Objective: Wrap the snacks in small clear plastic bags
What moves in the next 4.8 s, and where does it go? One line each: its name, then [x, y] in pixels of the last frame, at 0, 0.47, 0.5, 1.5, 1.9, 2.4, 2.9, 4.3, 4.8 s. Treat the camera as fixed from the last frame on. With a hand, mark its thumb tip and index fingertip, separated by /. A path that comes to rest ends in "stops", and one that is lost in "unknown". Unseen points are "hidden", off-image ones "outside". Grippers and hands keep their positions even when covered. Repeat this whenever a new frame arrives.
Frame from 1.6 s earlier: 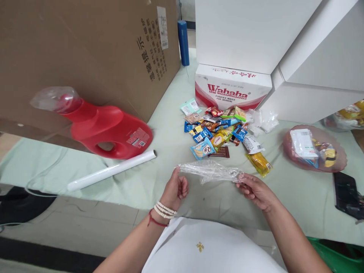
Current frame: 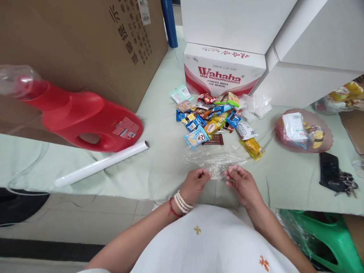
clear plastic wrap sheet: [218, 162] [211, 174] [212, 174] [225, 176] [218, 175] [218, 174] [221, 166] [213, 162] [229, 157]
yellow snack packet: [252, 148] [252, 148] [252, 148] [265, 158] [217, 170] [219, 171] [219, 171] [216, 168] [216, 167]
left hand: [214, 173]/[208, 180] [176, 180]/[174, 178] [173, 177]/[173, 173] [209, 182]/[207, 154] [203, 176]/[204, 151] [193, 197]/[198, 192] [196, 166]/[196, 167] [186, 164]/[185, 169] [218, 154]/[218, 136]
right hand: [227, 170]/[228, 173] [242, 182]/[243, 183] [242, 182]/[243, 184] [271, 165]/[269, 154] [229, 176]/[217, 166] [245, 200]/[237, 198] [240, 164]/[237, 161] [217, 181]/[210, 178] [220, 180]/[209, 172]

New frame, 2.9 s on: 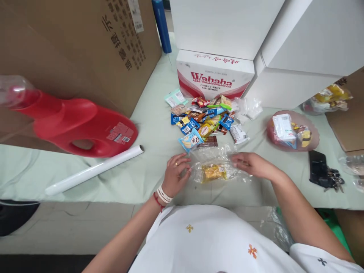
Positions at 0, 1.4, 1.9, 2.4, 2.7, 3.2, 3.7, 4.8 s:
clear plastic wrap sheet: [215, 167] [206, 163] [222, 157] [218, 164] [215, 168] [216, 171] [211, 169] [217, 158]
yellow snack packet: [214, 172] [209, 169] [210, 168] [211, 167] [214, 170] [215, 170] [212, 169] [217, 159]
left hand: [190, 168]/[190, 169] [181, 166]/[180, 171] [212, 155]/[211, 138] [201, 177]/[205, 177] [199, 183]/[204, 176] [207, 175]/[203, 178] [200, 172]/[196, 167] [223, 166]/[219, 167]
right hand: [233, 164]/[230, 161] [211, 181]/[204, 179] [214, 180]/[203, 173] [215, 176]/[204, 170] [223, 178]/[215, 174] [226, 182]/[220, 183] [217, 176]/[213, 173] [224, 167]/[216, 163]

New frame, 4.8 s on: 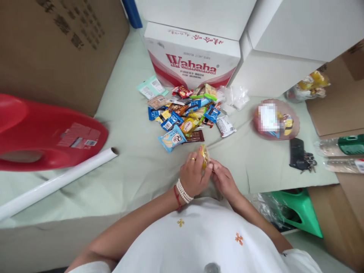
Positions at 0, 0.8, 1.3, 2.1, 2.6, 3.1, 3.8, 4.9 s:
clear plastic wrap sheet: [204, 157] [281, 111] stops
yellow snack packet: [204, 157] [281, 111] stops
clear plastic wrap sheet: hidden hidden [229, 104] [231, 165] [226, 171] [207, 158] stops
left hand: [210, 164]/[207, 165] [167, 184]/[165, 178] [164, 184]/[164, 182] [229, 183]/[229, 159] [226, 184]/[230, 154] [197, 161]/[194, 167] [200, 166]/[194, 157] [206, 166]/[203, 164]
right hand: [212, 165]/[203, 160] [281, 104]/[287, 110] [232, 111]/[231, 109] [236, 170]/[235, 174] [235, 175]/[236, 179] [238, 145]/[233, 148] [210, 162]/[211, 164] [218, 168]/[220, 172]

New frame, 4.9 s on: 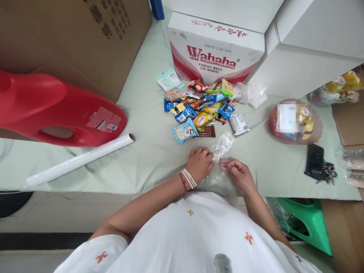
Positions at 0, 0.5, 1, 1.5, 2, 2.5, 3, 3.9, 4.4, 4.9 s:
clear plastic wrap sheet: [218, 155] [220, 155] [218, 159] [213, 168] [214, 169] [218, 164] [218, 161] [223, 162] [219, 165] [220, 165]
white snack packet: [239, 124] [239, 124] [239, 124] [239, 124] [239, 124] [239, 124] [239, 124] [264, 120] [220, 161] [220, 161]
left hand: [215, 162]/[212, 159] [221, 165]/[214, 152] [204, 148]/[199, 150] [203, 158]/[194, 155] [201, 149]/[196, 151] [196, 144]/[191, 147] [195, 145]/[192, 147] [209, 170]/[212, 155] [193, 170]/[203, 158] [194, 178]/[194, 180]
right hand: [227, 165]/[229, 169] [223, 161]/[223, 164] [233, 160]/[235, 163] [238, 162]/[239, 166] [231, 154]/[231, 158] [244, 145]/[244, 144] [223, 175]/[220, 163] [259, 127]/[266, 113] [227, 173]/[223, 158] [242, 191]/[237, 192]

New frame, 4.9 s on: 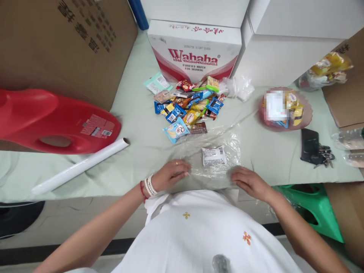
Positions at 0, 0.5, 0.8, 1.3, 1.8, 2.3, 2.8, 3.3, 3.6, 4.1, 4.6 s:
clear plastic wrap sheet: [213, 158] [208, 151] [214, 148] [205, 151] [215, 151] [214, 152] [208, 152] [200, 154] [211, 152] [213, 147] [272, 133]
white snack packet: [214, 156] [214, 156] [220, 153] [214, 153] [213, 153] [219, 152] [209, 153] [203, 154] [212, 152] [214, 148] [271, 134]
left hand: [187, 172]/[188, 175] [170, 144]/[171, 140] [214, 161]/[221, 156] [211, 162]/[217, 159] [194, 150]/[206, 158] [213, 160]/[220, 157] [204, 159]/[212, 156] [200, 158]/[194, 163] [208, 149]/[215, 147] [211, 156]/[212, 142] [193, 155]/[191, 147]
right hand: [236, 181]/[232, 183] [236, 141]/[234, 143] [214, 130]/[214, 119] [223, 155]/[212, 157] [223, 160]/[209, 160] [232, 149]/[233, 146] [215, 152]/[208, 151] [212, 162]/[204, 155] [213, 171]/[204, 160] [214, 150]/[214, 144] [273, 137]/[283, 135]

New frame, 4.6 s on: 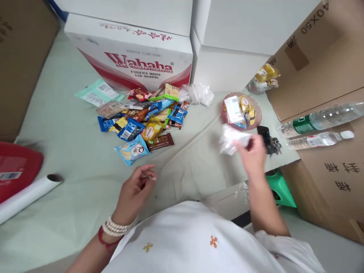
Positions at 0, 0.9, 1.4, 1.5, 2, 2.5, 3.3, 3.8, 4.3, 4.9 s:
clear plastic wrap sheet: [232, 140] [243, 117] stops
white snack packet: [232, 140] [243, 117] stops
clear plastic wrap sheet: hidden hidden hidden [186, 93] [200, 91] [191, 146] [193, 150] [174, 158] [172, 162] [172, 166]
left hand: [158, 178]/[156, 168] [141, 194]/[149, 190] [118, 215]/[128, 209] [113, 218]/[122, 213] [128, 195]/[137, 191] [186, 157]/[178, 147] [191, 152]/[190, 157] [172, 162]/[172, 165] [166, 171]/[164, 175] [168, 178]/[167, 183]
right hand: [235, 142]/[242, 137] [241, 120]/[246, 118] [183, 88]/[181, 86] [187, 86]/[187, 81] [208, 89]/[210, 89] [190, 153]/[197, 152] [198, 153]/[200, 153] [183, 157]/[187, 160] [178, 159]/[183, 161] [181, 156]/[179, 165]

